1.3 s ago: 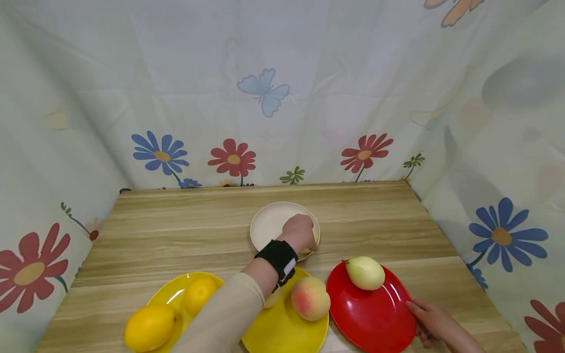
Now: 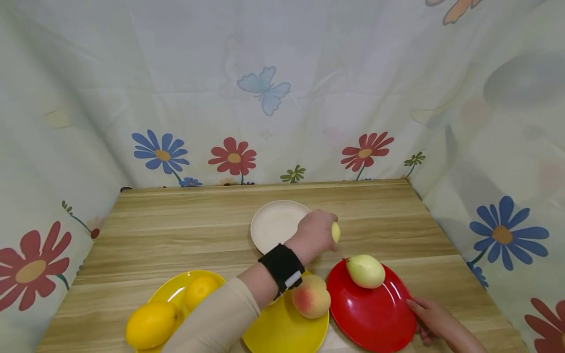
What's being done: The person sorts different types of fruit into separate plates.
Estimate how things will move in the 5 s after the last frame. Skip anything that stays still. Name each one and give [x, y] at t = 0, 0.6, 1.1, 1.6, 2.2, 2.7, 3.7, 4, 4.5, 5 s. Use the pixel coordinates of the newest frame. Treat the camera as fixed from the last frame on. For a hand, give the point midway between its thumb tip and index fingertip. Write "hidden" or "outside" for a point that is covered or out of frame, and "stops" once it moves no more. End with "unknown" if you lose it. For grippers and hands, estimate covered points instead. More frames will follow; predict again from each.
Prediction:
pale yellow-green pear: [328, 232] [357, 249] [378, 278] [389, 303] [382, 313] [380, 311] [371, 312] [370, 311] [368, 310] [364, 303]
left hand: [340, 232] [368, 248] [388, 280] [399, 305] [393, 314] [392, 313] [393, 312] [392, 312] [391, 293] unknown

